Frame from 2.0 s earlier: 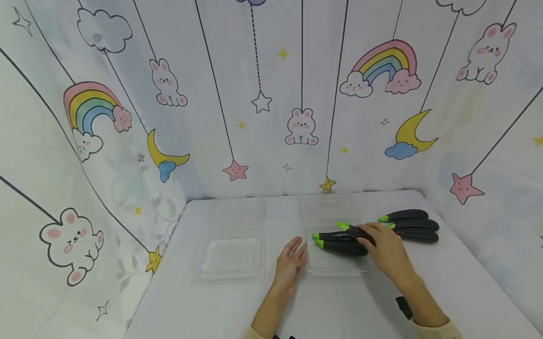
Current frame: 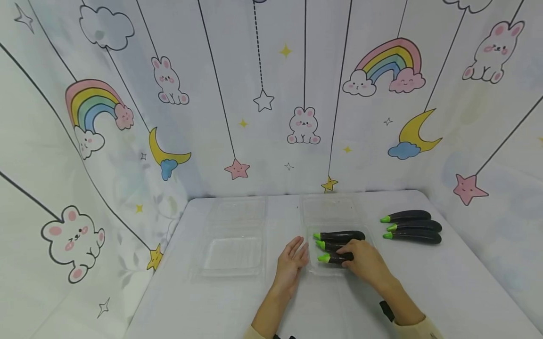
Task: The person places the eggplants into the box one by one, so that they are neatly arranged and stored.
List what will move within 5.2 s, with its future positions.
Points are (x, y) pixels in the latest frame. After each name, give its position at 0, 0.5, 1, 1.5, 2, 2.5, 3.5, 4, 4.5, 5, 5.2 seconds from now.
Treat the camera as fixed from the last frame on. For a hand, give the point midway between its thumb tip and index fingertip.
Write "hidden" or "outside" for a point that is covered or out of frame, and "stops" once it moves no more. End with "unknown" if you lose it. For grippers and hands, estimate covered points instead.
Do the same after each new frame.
left hand: (306, 249) (305, 248) (305, 248) (306, 247) (304, 238) (303, 226) stops
right hand: (343, 261) (344, 261) (344, 259) (362, 227) (370, 215) (368, 217) stops

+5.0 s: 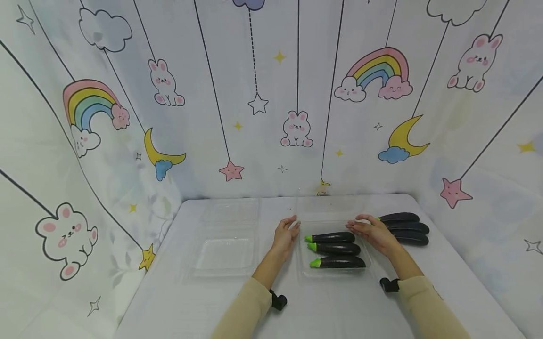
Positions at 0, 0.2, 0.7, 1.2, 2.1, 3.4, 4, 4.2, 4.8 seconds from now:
left hand: (298, 224) (299, 225) (298, 230) (299, 230) (297, 229) (299, 257) (304, 272) stops
right hand: (357, 222) (357, 223) (358, 224) (359, 223) (362, 226) (377, 258) (378, 273) stops

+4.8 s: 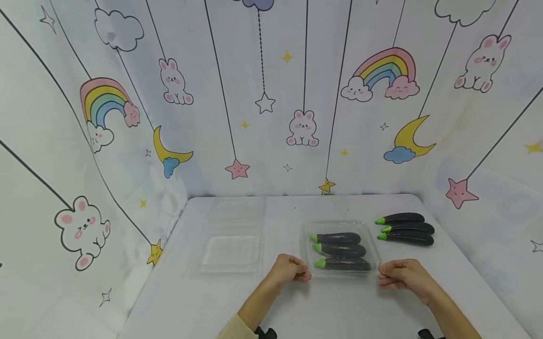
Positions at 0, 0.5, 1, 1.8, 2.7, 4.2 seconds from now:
left hand: (309, 270) (309, 268) (298, 258) (253, 242) (206, 244) (197, 252)
right hand: (382, 273) (383, 271) (389, 254) (397, 237) (404, 238) (410, 237)

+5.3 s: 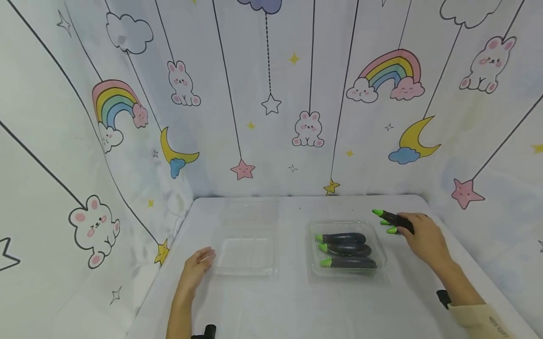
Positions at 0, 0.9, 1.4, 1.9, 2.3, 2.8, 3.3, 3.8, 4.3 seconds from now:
clear plastic clamshell box: (248, 241) (258, 241) stops
dark eggplant with green stem: (397, 221) (363, 218) (335, 218) (310, 221) (296, 223) (280, 224) (268, 228) (259, 231) (257, 236)
left hand: (212, 254) (223, 255) stops
right hand: (403, 223) (366, 219) (338, 219) (313, 222) (298, 225) (282, 226) (270, 229) (261, 232) (260, 237)

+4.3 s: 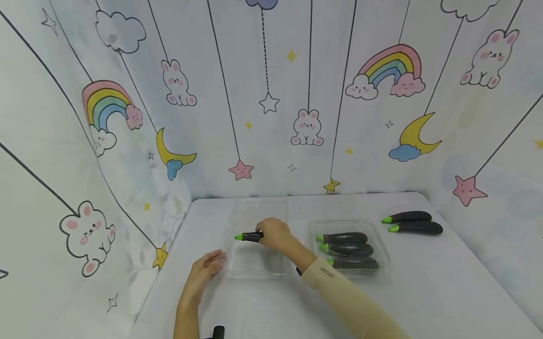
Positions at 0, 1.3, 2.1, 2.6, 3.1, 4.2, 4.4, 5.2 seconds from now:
right hand: (259, 238) (262, 236) (268, 223) (290, 215) (310, 210) (348, 210) (355, 210) (386, 211)

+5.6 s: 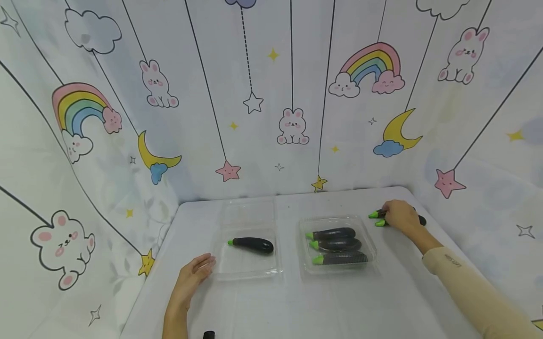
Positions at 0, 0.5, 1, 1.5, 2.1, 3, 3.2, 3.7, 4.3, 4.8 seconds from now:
dark eggplant with green stem: (401, 221) (400, 220) (398, 219) (394, 216) (389, 209) (374, 202) (371, 201) (363, 201) (353, 202) (343, 204)
right hand: (390, 213) (398, 220) (398, 220) (396, 216) (389, 209) (377, 202) (373, 201) (364, 201) (354, 202) (343, 204)

